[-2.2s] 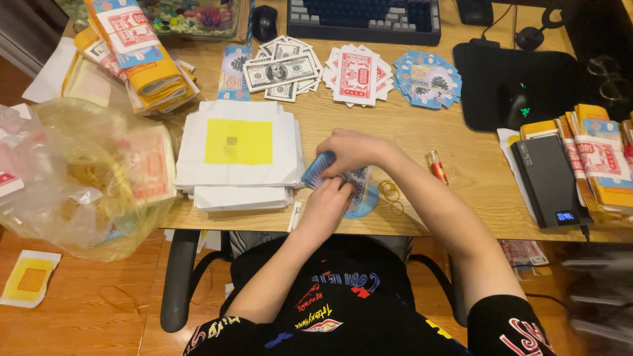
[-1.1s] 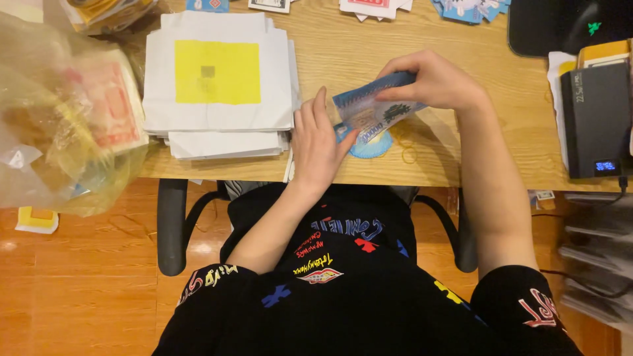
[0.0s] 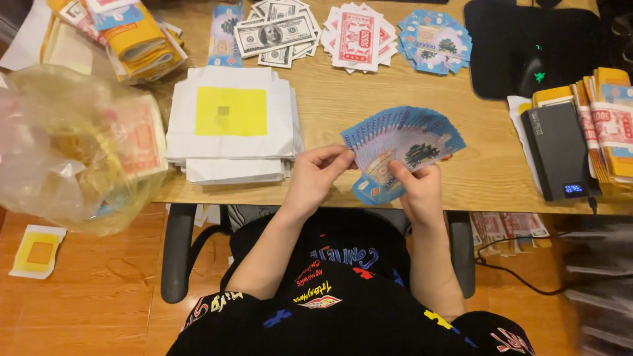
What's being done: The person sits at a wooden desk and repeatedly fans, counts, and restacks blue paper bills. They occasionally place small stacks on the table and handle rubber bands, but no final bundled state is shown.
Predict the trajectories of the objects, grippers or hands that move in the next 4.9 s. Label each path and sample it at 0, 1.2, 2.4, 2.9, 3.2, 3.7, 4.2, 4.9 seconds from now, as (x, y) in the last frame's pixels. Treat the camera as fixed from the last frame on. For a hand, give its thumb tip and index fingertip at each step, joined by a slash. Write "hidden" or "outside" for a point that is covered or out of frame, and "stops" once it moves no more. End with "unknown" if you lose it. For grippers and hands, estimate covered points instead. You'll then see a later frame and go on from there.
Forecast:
fanned stack of blue paper bills: (398, 150) (378, 163) (374, 165) (376, 164) (372, 163) (371, 166) (373, 168) (366, 174)
left hand: (355, 153)/(358, 150) (335, 161)/(343, 154) (338, 160)/(322, 139) (330, 160)/(338, 153) (332, 163)/(337, 159) (332, 160)/(333, 160) (341, 169)/(331, 144) (354, 179)/(355, 169)
right hand: (389, 162)/(393, 151) (368, 170)/(368, 160) (362, 177)/(364, 161) (366, 173)/(365, 160) (364, 171)/(363, 161) (359, 176)/(363, 160) (354, 181)/(360, 163) (441, 161)/(380, 141)

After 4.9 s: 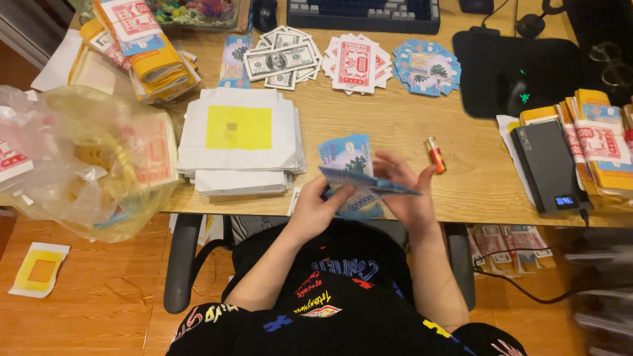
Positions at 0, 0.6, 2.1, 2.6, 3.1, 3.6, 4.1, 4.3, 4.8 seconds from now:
fanned stack of blue paper bills: (364, 184) (383, 208) (324, 164) (341, 168) (345, 144) (349, 152) (364, 153) stops
small stack of blue paper bills: hidden (362, 180) (431, 75) (426, 75) stops
left hand: (353, 189)/(354, 179) (364, 211)/(369, 200) (314, 168)/(312, 160) (334, 165)/(331, 163) (336, 149)/(332, 145) (340, 160)/(336, 153) (341, 154)/(338, 147) (327, 144)/(328, 141) (325, 142)/(332, 143)
right hand: (434, 171)/(377, 154) (356, 186)/(341, 155) (468, 76)/(477, 76) unknown

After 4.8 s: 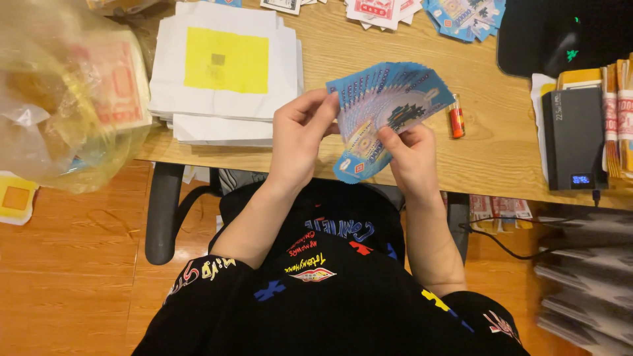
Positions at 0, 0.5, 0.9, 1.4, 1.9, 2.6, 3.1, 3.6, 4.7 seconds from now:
fanned stack of blue paper bills: (386, 115) (385, 116) (384, 116) (380, 119) (382, 147) (384, 150) (318, 96) (341, 101) (395, 140)
small stack of blue paper bills: hidden hidden hidden hidden hidden (392, 126) (476, 5) stops
left hand: (336, 96)/(344, 98) (342, 99)/(350, 101) (341, 102)/(323, 77) (344, 107)/(339, 95) (356, 150)/(375, 138) (357, 146)/(373, 139) (309, 101)/(307, 100) (334, 103)/(330, 106) (366, 108)/(369, 111)
right hand: (374, 126)/(376, 123) (375, 129)/(378, 126) (375, 131)/(376, 127) (373, 135)/(375, 128) (441, 153)/(396, 125) (414, 124)/(413, 114) (486, 11)/(491, 25) (464, 36)/(440, 34) (391, 139)/(397, 129)

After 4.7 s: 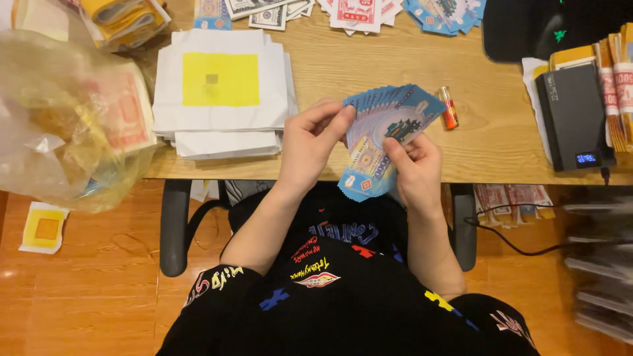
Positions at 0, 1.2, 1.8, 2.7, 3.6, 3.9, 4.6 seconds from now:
fanned stack of blue paper bills: (385, 138) (385, 138) (383, 138) (384, 140) (391, 187) (379, 165) (330, 124)
small stack of blue paper bills: hidden hidden hidden hidden (385, 154) (391, 149) outside
left hand: (351, 110)/(355, 113) (344, 112)/(330, 100) (344, 112)/(347, 109) (349, 123)/(355, 108) (377, 182)/(387, 174) (357, 164)/(368, 158) (317, 122)/(315, 119)
right hand: (383, 138)/(388, 128) (384, 139)/(388, 128) (383, 140)/(386, 130) (384, 143)/(389, 134) (385, 145)/(385, 124) (409, 143)/(406, 125) outside

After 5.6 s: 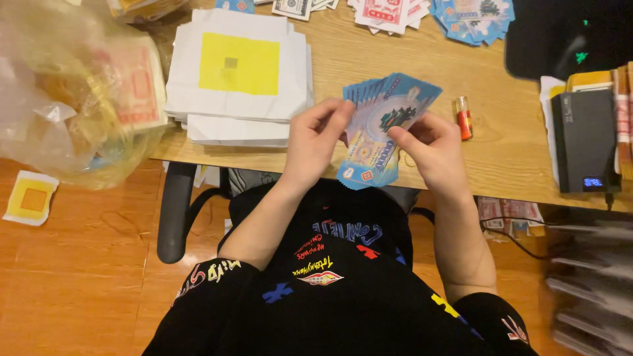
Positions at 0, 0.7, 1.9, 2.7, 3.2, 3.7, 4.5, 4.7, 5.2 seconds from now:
fanned stack of blue paper bills: (382, 129) (387, 131) (387, 134) (396, 164) (416, 175) (389, 137) (352, 121) (352, 121) (350, 116)
small stack of blue paper bills: hidden hidden hidden hidden (401, 134) (431, 92) (477, 7) (478, 7) outside
left hand: (351, 105)/(355, 111) (353, 101)/(362, 102) (362, 108)/(365, 101) (386, 156)/(395, 144) (393, 169)/(402, 153) (367, 138)/(373, 128) (351, 117)/(351, 107) stops
right hand: (389, 129)/(396, 124) (389, 130)/(395, 120) (391, 136)/(396, 125) (504, 156)/(418, 127) (388, 131)/(386, 94) (465, 83)/(463, 76) (466, 24)/(475, 14) (475, 17)/(493, 1) (488, 0)/(477, 8)

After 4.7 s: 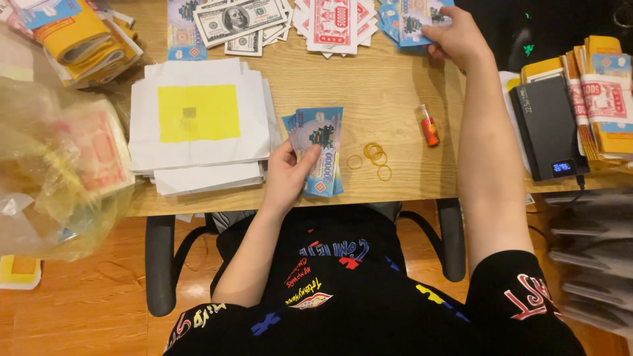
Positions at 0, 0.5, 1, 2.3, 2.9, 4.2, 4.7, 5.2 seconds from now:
fanned stack of blue paper bills: (318, 150) (315, 146) (343, 163) (357, 159) (345, 158) (344, 163) (338, 158) (328, 160)
left hand: (317, 148)/(316, 139) (316, 146)/(315, 137) (332, 156)/(331, 157) (323, 136)/(323, 130) (323, 143)/(322, 135) (319, 158)/(317, 151) (306, 150)/(298, 139) (299, 143)/(311, 140)
right hand: (423, 28)/(437, 9) (425, 19)/(418, 26) (344, 154)/(347, 146) (354, 158)/(357, 154) (346, 156)/(346, 146) (350, 159)/(351, 153) (355, 158)/(355, 158) (350, 157)/(350, 154)

